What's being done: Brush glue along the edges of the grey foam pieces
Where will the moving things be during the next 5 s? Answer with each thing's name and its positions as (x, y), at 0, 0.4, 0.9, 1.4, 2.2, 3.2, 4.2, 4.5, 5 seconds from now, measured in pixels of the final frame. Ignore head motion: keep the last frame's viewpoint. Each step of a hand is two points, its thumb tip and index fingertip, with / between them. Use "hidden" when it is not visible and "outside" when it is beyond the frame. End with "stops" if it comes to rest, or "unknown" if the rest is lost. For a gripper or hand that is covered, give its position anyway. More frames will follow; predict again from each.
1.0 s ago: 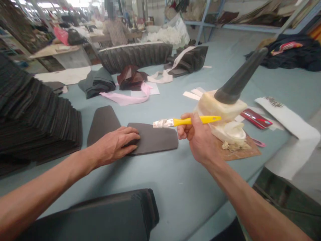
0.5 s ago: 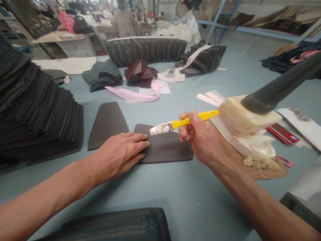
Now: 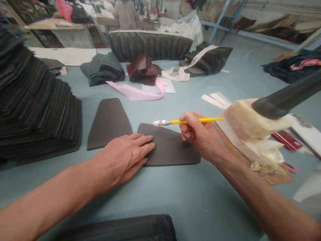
yellow-handled glue brush: (186, 122) (168, 111) (167, 109) (162, 105) (154, 101) (160, 99) (189, 105) (198, 108) (211, 112)
left hand: (146, 157)/(155, 150) (147, 156)/(155, 150) (148, 157)/(155, 149) (148, 156)/(156, 150) (147, 156)/(157, 150) (148, 156)/(156, 148) (147, 161)/(153, 145) (147, 162)/(152, 144) (147, 159)/(152, 142)
right hand: (184, 112)/(181, 123) (162, 98)/(163, 110) (164, 94)/(163, 107) (155, 92)/(157, 104) (141, 93)/(150, 104) (150, 93)/(155, 105) (180, 101)/(184, 114) (188, 104)/(193, 118) (203, 108)/(204, 121)

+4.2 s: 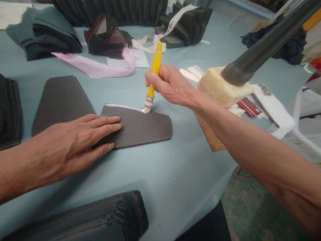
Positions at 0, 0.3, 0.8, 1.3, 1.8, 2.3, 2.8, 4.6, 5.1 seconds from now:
yellow-handled glue brush: (154, 78) (163, 81) (178, 85) (187, 87) (149, 97) (107, 115) (108, 115) (185, 101) (197, 98)
left hand: (111, 146)/(122, 130) (111, 147)/(121, 129) (110, 144)/(120, 126) (105, 136)/(118, 126) (102, 124)/(122, 122) (98, 123)/(109, 132) (103, 124)/(111, 132) unknown
right hand: (142, 74)/(149, 90) (151, 76)/(160, 93) (168, 80)/(172, 96) (179, 80)/(181, 95) (137, 91)/(137, 105) (81, 116)/(100, 126) (91, 122)/(111, 133) (174, 102)/(184, 116) (186, 97)/(196, 111)

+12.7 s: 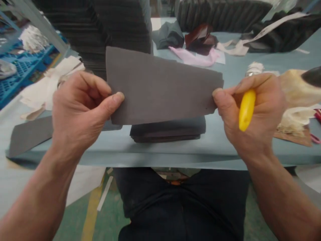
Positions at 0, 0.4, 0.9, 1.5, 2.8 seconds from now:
yellow-handled glue brush: (249, 99) (236, 112) (231, 117) (226, 118) (225, 119)
grey tapered foam piece: (163, 87) (170, 105) (169, 113) stops
left hand: (126, 96)/(106, 91) (134, 109)/(130, 104) (138, 115)/(133, 110) (138, 116)/(134, 111) (142, 120)/(137, 112)
right hand: (214, 92)/(233, 94) (204, 107)/(224, 105) (204, 115)/(219, 114) (200, 116)/(214, 116) (202, 115)/(214, 116)

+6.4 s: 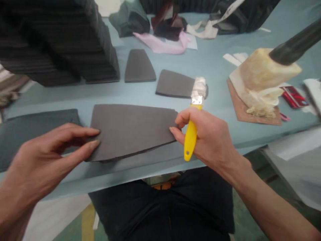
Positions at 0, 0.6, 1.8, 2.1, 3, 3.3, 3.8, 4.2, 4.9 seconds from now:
yellow-handled glue brush: (194, 119) (178, 129) (172, 127) (156, 132) (157, 132) (156, 132) (158, 131) (155, 130) hidden
grey tapered foam piece: (134, 131) (123, 132) (125, 125) (122, 126) (117, 135) stops
dark teal fabric panel: (35, 131) (35, 131) (35, 131) (35, 131) (35, 131) (35, 131) (36, 139) outside hidden
right hand: (174, 126)/(178, 126) (170, 128)/(166, 135) (157, 126)/(156, 132) (145, 131)/(141, 133) (146, 132)/(143, 130) (145, 132)/(142, 131) (147, 132)/(143, 129) (145, 131)/(140, 130) unknown

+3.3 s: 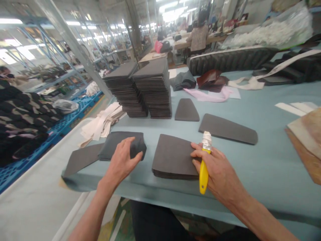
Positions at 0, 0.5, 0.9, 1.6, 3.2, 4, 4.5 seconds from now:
yellow-handled glue brush: (205, 162) (207, 162) (205, 160) (123, 156) (201, 134) (255, 144) (255, 149)
dark teal fabric panel: (122, 144) (124, 144) (112, 135) (102, 159) (163, 146) (196, 133) (189, 147)
left hand: (142, 150)/(137, 138) (132, 144)/(128, 140) (115, 136)/(112, 137) (111, 157)/(112, 153) unknown
right hand: (195, 160)/(193, 158) (197, 160)/(194, 157) (196, 159)/(193, 157) (105, 161)/(111, 157) (192, 131)/(193, 132) (237, 138)/(240, 143) (228, 145)/(238, 148)

